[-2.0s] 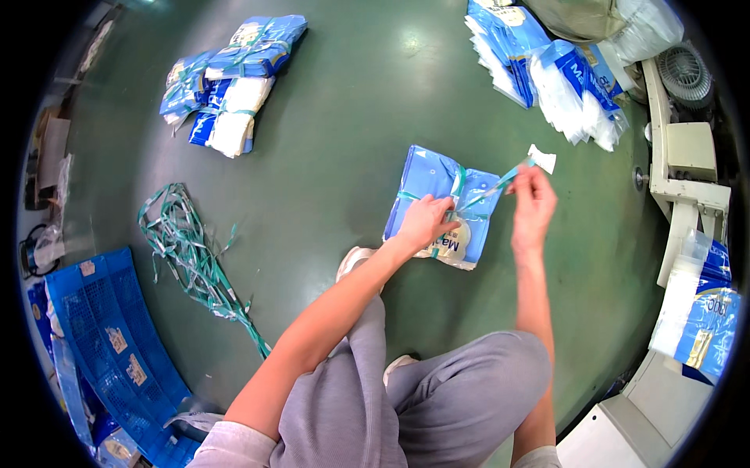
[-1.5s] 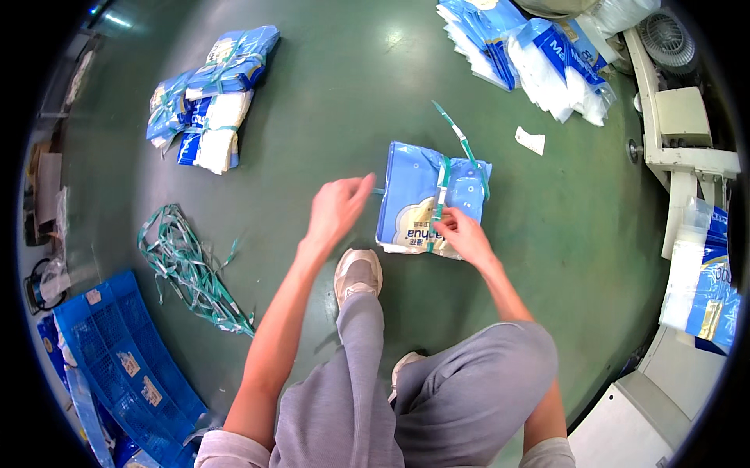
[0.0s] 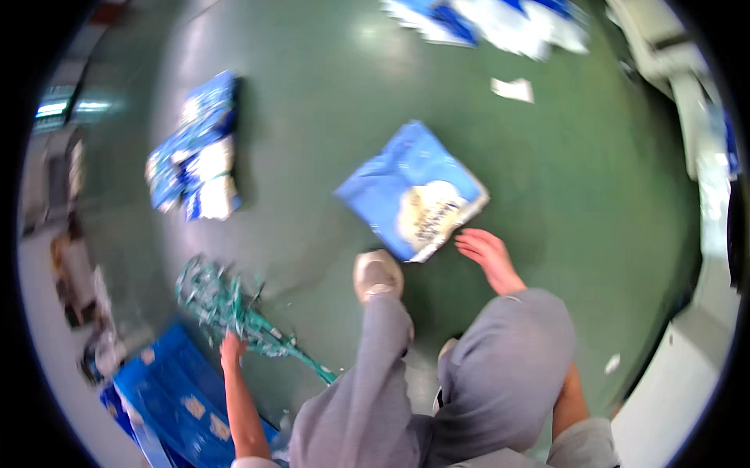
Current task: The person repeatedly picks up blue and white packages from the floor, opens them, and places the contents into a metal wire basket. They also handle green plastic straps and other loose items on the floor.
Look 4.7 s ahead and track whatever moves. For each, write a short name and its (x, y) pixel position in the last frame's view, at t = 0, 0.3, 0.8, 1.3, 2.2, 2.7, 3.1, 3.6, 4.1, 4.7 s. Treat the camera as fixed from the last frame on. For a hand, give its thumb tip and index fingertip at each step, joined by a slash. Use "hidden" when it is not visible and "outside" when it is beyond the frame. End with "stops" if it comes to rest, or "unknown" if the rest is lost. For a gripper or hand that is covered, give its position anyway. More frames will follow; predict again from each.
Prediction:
stack of blue and white plastic packaging bags: (412, 192) (424, 190) (413, 182) (394, 177) (375, 188) (379, 183) (377, 189) (376, 190) (377, 190) (382, 192)
left hand: (245, 333)/(231, 322) (362, 267)/(359, 246) (426, 230)/(443, 197) (332, 171)/(334, 157) (322, 215)/(315, 172) (416, 208)/(412, 176) (412, 220)/(414, 205) (417, 235)/(409, 216) (412, 226)/(401, 219) (371, 219)/(376, 218)
right hand: (473, 236)/(467, 232) (463, 232)/(461, 229) (447, 234)/(445, 227) (460, 214)/(466, 205) (456, 209)/(462, 206) (443, 215)/(455, 202) (437, 226)/(437, 214) (426, 228)/(423, 218) (419, 242)/(409, 225) (459, 222)/(465, 210)

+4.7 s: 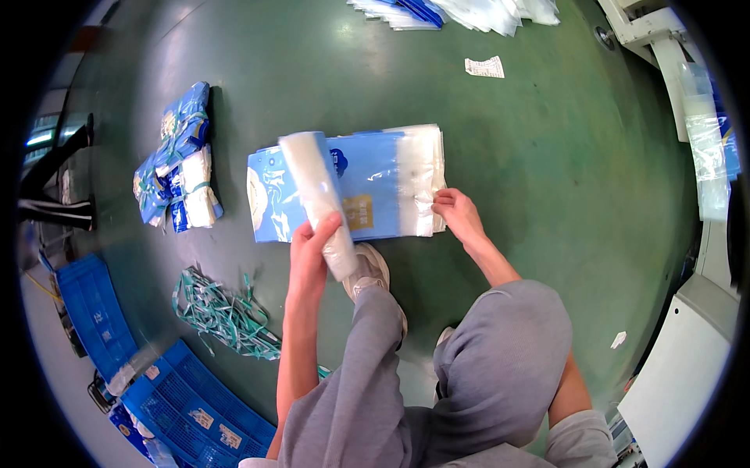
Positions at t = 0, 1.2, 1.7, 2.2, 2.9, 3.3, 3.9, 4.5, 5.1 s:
stack of blue and white plastic packaging bags: (349, 187) (346, 188) (347, 188) (347, 189) (343, 193) (346, 193) (335, 195) (209, 256) hidden
left hand: (336, 216)/(343, 214) (392, 210)/(392, 212) (383, 210)/(379, 214) (384, 215)/(380, 218) (407, 251)/(397, 225) (399, 243)/(389, 217) (371, 201)/(369, 172) (232, 220)/(259, 204) (258, 434)/(278, 416)
right hand: (433, 206)/(438, 193) (428, 209)/(435, 206) (429, 209)/(438, 194) (400, 238)/(392, 231) (396, 219)/(401, 199) (406, 208)/(407, 191) (398, 203)/(379, 188) (138, 56)/(107, 70) unknown

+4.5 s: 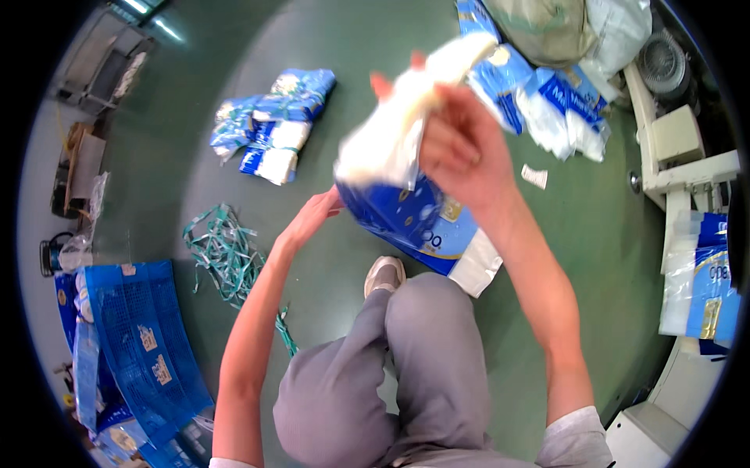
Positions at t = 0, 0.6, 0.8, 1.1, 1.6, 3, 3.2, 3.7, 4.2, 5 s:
stack of blue and white plastic packaging bags: (404, 187) hidden (626, 311) (610, 416) hidden (655, 108) (668, 42) (578, 302) (556, 332) (503, 388)
left hand: (336, 186)/(350, 189) (312, 331)/(318, 333) (321, 333)/(328, 330) (319, 288)/(317, 295) (294, 352)/(285, 362) (239, 345)/(253, 352) (245, 333)/(260, 343) (250, 323)/(257, 333) (264, 364)/(259, 376) (249, 354)/(256, 368)

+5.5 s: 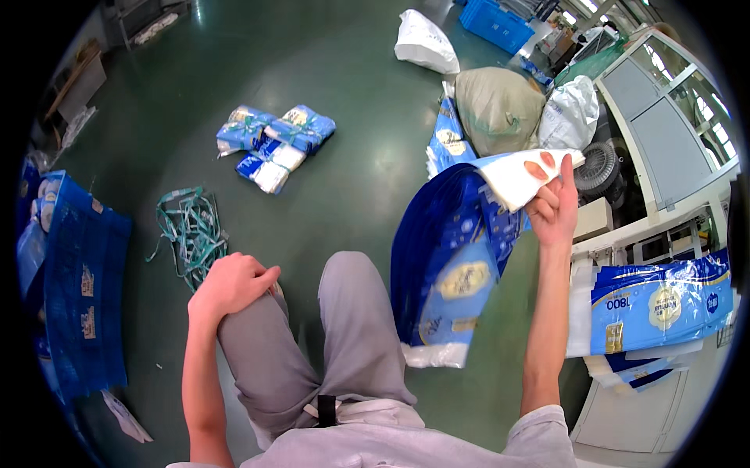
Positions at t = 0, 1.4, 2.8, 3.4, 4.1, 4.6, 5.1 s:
stack of blue and white plastic packaging bags: (459, 246) hidden (475, 269) (526, 152) (683, 394) (360, 220) (421, 276)
left hand: (275, 271)/(268, 290) (311, 260)/(293, 275) (294, 270)/(283, 288) (290, 271)/(282, 287) (295, 261)/(279, 279) (279, 332)/(282, 317) (242, 281)/(237, 298)

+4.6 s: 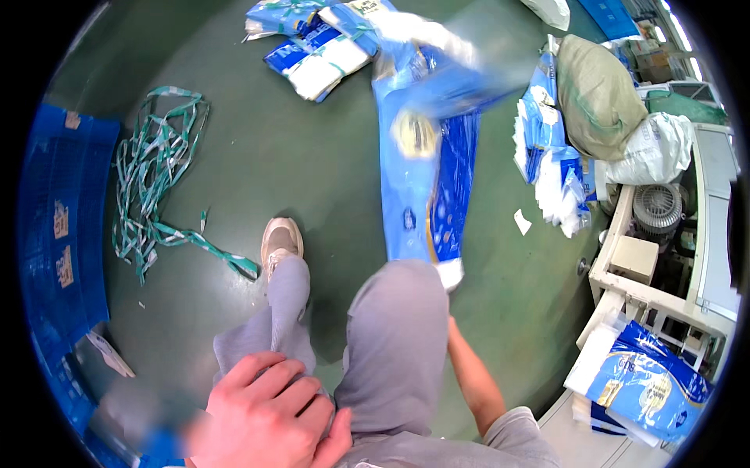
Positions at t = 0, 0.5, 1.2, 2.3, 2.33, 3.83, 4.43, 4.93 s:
stack of blue and white plastic packaging bags: (424, 164) (520, 325) hidden hidden hidden hidden hidden hidden
left hand: (334, 422)/(337, 392) (262, 314)/(251, 326) unknown
right hand: (428, 284)/(432, 273) (557, 439)/(545, 430) unknown

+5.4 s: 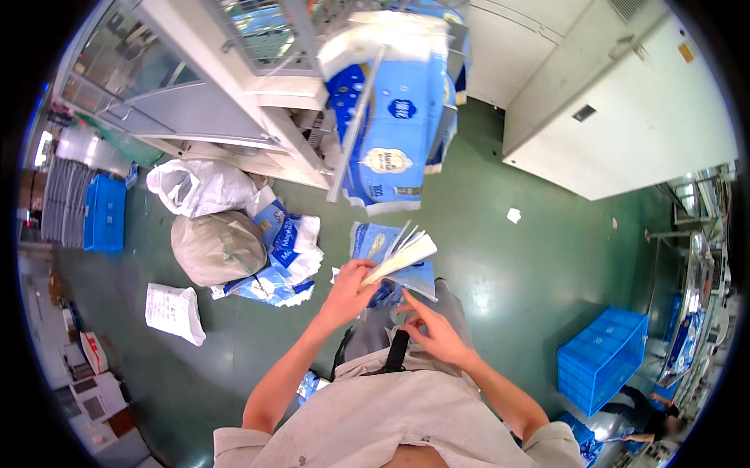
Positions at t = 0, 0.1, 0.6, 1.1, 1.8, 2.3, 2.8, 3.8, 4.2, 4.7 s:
stack of blue and white plastic packaging bags: (390, 257) (373, 251) (301, 250) (323, 262) (345, 243) (336, 234) (361, 179) (401, 110) (401, 121) (385, 135)
left hand: (377, 288)/(373, 281) (368, 288)/(365, 278) (333, 293)/(330, 282) (319, 288)/(314, 260) (323, 220)/(310, 200) (321, 176)/(309, 156) (344, 109)/(343, 88) (366, 54)/(365, 40) (364, 53)/(363, 39) (259, 204)/(257, 188)
right hand: (407, 326)/(401, 293) (396, 319)/(389, 287) (351, 290)/(332, 271) (367, 284)/(358, 264) (368, 218)/(365, 206) (373, 183)/(374, 166) (380, 111)/(393, 104) (410, 57)/(403, 48) (407, 58)/(402, 49) (410, 48)/(403, 30)

